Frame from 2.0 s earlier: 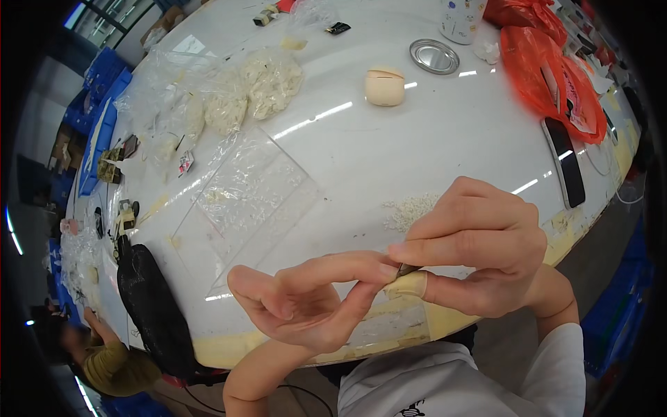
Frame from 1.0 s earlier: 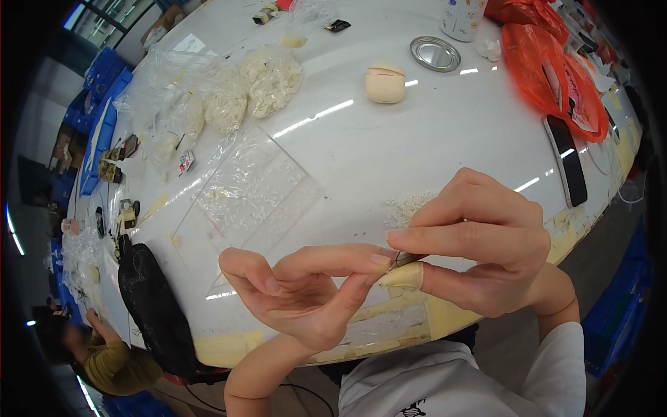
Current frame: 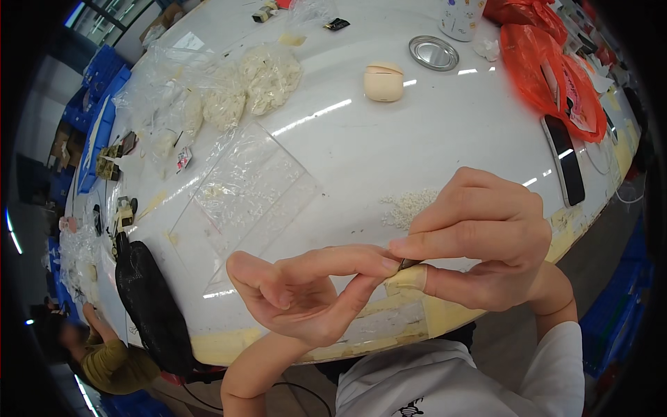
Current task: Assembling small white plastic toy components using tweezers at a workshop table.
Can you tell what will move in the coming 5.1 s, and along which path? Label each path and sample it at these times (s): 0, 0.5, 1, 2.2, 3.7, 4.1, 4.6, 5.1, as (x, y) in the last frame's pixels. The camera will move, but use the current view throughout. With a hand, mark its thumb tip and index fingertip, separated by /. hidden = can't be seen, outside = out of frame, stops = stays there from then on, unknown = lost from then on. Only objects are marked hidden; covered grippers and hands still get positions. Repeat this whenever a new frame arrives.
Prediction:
small metal tweezers-like blade tool: (411, 263) (415, 240) (392, 238) hidden (361, 280) (336, 306) (287, 329) (291, 309)
tiny white plastic part: (385, 266) (394, 253) (373, 249) (344, 296) (341, 281) (320, 309) hidden hidden
right hand: (412, 270)/(394, 249) (425, 251)/(403, 223) (399, 248)/(377, 223) unknown

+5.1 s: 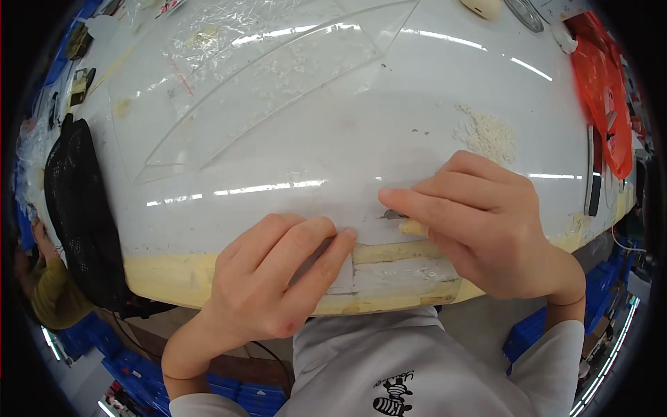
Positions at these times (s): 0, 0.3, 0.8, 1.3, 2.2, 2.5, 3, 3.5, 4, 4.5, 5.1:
small metal tweezers-like blade tool: (396, 215) (406, 168) (457, 158) (455, 160) (590, 196) (592, 196) (533, 170) (469, 151) (541, 155) hidden hidden
left hand: (319, 247)/(340, 237) (316, 208)/(335, 197) (353, 189)/(383, 172) (409, 172)/(429, 163) (559, 224)/(572, 209) (561, 227)/(575, 211) (492, 192)/(512, 178) (425, 180)/(442, 168) (447, 201)/(473, 174) unknown
right hand: (435, 220)/(399, 202) (401, 179)/(373, 163) (451, 174)/(431, 147) (497, 183)/(479, 150) (599, 207)/(598, 173) (601, 212)/(604, 178) (546, 195)/(544, 158) (491, 169)/(470, 135) (563, 180)/(545, 142) unknown

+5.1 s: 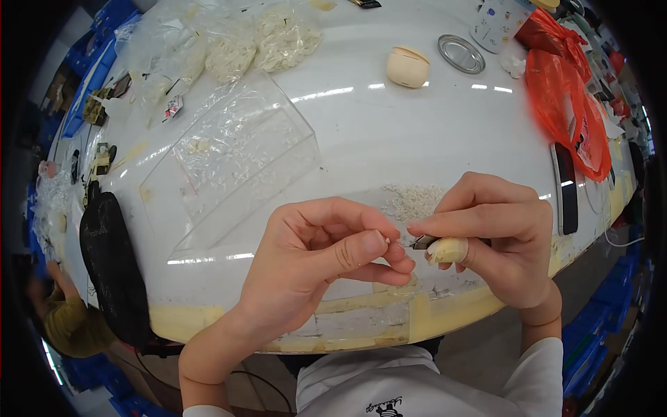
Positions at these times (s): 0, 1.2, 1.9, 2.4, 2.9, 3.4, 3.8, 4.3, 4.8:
tiny white plastic part: (388, 241) (394, 247) (389, 242) (386, 238) (388, 242) (397, 240) (393, 240) (398, 249) (406, 258)
left hand: (385, 237)/(394, 228) (389, 255)/(392, 235) unknown
right hand: (437, 258)/(418, 229) (430, 256)/(408, 229) (432, 246)/(411, 222) (434, 249)/(412, 222) (431, 251)/(412, 228) (433, 252)/(414, 223) (437, 256)/(412, 227) (431, 263)/(410, 234) (423, 270)/(409, 239)

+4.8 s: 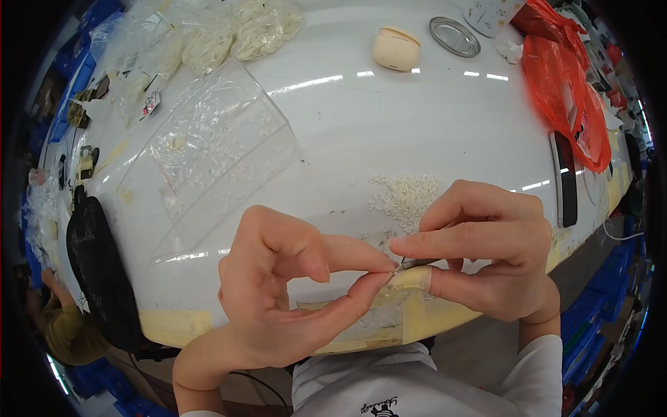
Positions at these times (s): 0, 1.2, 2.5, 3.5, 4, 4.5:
small metal tweezers-like blade tool: (416, 262) hidden (426, 279) (427, 269) (424, 269) (420, 272)
tiny white plastic part: (395, 271) (399, 273) (383, 262) (386, 270) (381, 266) (381, 272)
left hand: (366, 286)/(300, 258) (380, 287)/(320, 238) (368, 282)/(369, 242) (377, 282)/(379, 261) (370, 277)/(379, 250) (370, 280)/(371, 237)

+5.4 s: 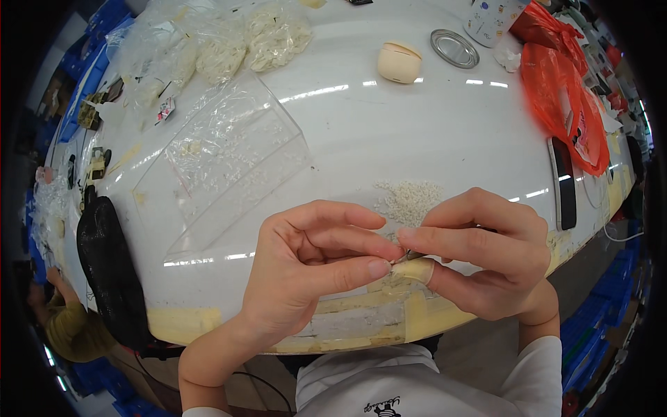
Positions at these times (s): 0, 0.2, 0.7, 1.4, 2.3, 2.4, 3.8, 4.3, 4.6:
small metal tweezers-like blade tool: (414, 254) (411, 254) (406, 250) (403, 251) (403, 250) (403, 252) (620, 186) (641, 156) (642, 171)
left hand: (376, 276)/(377, 218) (379, 277)/(370, 211) (377, 272)/(360, 213) (380, 273)/(361, 213) (380, 268)/(373, 217) (380, 267)/(373, 219) (504, 158)/(518, 137) (508, 44)/(507, 45) (524, 51)/(523, 52)
right hand: (431, 266)/(404, 242) (426, 265)/(401, 239) (418, 262)/(398, 235) (417, 266)/(397, 236) (417, 264)/(400, 236) (419, 264)/(400, 237) (594, 181)/(616, 156) unknown

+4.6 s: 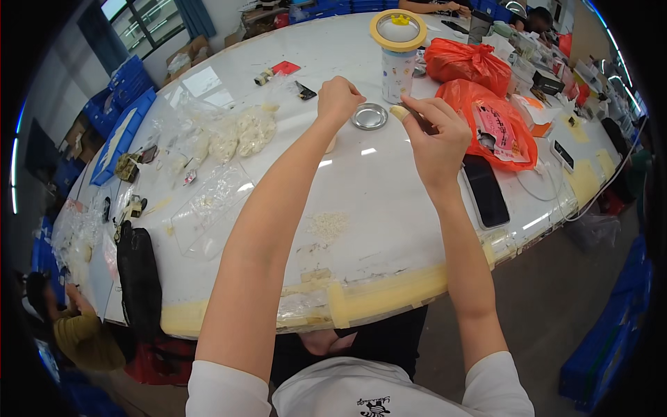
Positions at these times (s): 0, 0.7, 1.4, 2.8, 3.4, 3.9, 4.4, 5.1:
small metal tweezers-like blade tool: (420, 119) (368, 156) (313, 153) (247, 214) stops
left hand: (359, 104)/(359, 104) (276, 233)/(277, 230) (230, 234)/(233, 231) (234, 223)/(232, 210) (238, 229)/(235, 213) (241, 228)/(223, 212) (242, 226)/(227, 211) (237, 222)/(237, 214)
right hand: (407, 112)/(405, 96) (355, 151)/(348, 136) (307, 155)/(296, 143) (251, 223)/(240, 207) (252, 224)/(242, 208) (255, 227)/(245, 212) (255, 227)/(246, 214) (251, 224)/(242, 209)

